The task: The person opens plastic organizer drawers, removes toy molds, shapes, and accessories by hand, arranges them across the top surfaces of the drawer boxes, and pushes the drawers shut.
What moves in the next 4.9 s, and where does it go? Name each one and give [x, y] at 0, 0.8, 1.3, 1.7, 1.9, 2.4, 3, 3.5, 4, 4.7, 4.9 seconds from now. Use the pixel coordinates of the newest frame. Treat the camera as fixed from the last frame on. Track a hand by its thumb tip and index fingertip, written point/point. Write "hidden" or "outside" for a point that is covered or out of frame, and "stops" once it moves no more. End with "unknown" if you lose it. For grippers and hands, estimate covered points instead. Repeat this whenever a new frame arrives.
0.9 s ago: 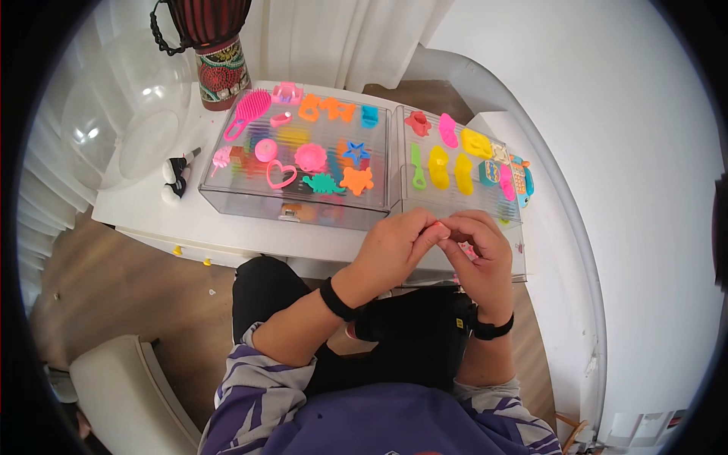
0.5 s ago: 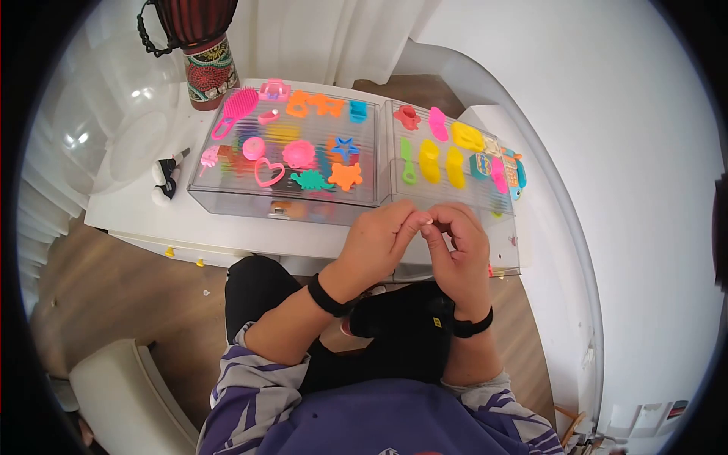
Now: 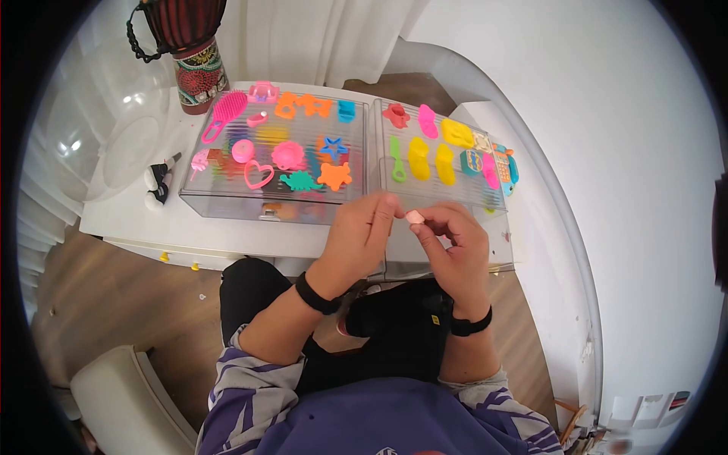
small pale pink toy piece: [414, 217] [462, 249] hidden hidden hidden hidden hidden hidden hidden hidden hidden
clear plastic drawer with pink beads: [407, 241] [407, 241] [439, 238] [437, 234] [437, 232] [433, 224] [433, 217] [431, 222] [426, 224] [462, 214] [462, 214]
left hand: [393, 199]/[397, 216] [373, 194]/[389, 218] [389, 209]/[398, 233] [398, 215]/[403, 236] [397, 214]/[402, 238] [396, 217]/[402, 239] [396, 217]/[402, 238] [398, 215]/[403, 235] [402, 220]/[404, 237] [390, 217]/[389, 237] [383, 212]/[387, 234]
right hand: [416, 224]/[418, 216] [462, 250]/[469, 253] [446, 287]/[463, 215] [443, 283]/[458, 204] [442, 278]/[458, 199] [444, 263]/[456, 202] [450, 218]/[456, 207] [444, 223]/[454, 215] [442, 226]/[453, 215] [389, 244]/[396, 235] [386, 239]/[397, 230]

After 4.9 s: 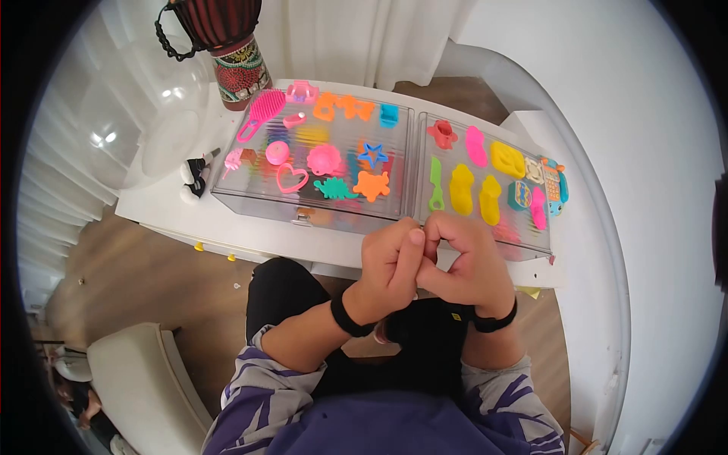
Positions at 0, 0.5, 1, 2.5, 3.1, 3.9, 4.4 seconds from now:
left hand: [417, 231]/[420, 254] [358, 197]/[352, 223] [344, 95]/[353, 86] [354, 212]/[368, 208] [307, 264]/[302, 253] [373, 273]/[370, 253] [373, 279]/[375, 262]
right hand: [417, 261]/[430, 252] [511, 219]/[527, 216] [539, 203]/[552, 207] [551, 201]/[558, 203] [521, 207]/[532, 209] [526, 204]/[533, 208] [530, 202]/[536, 204]

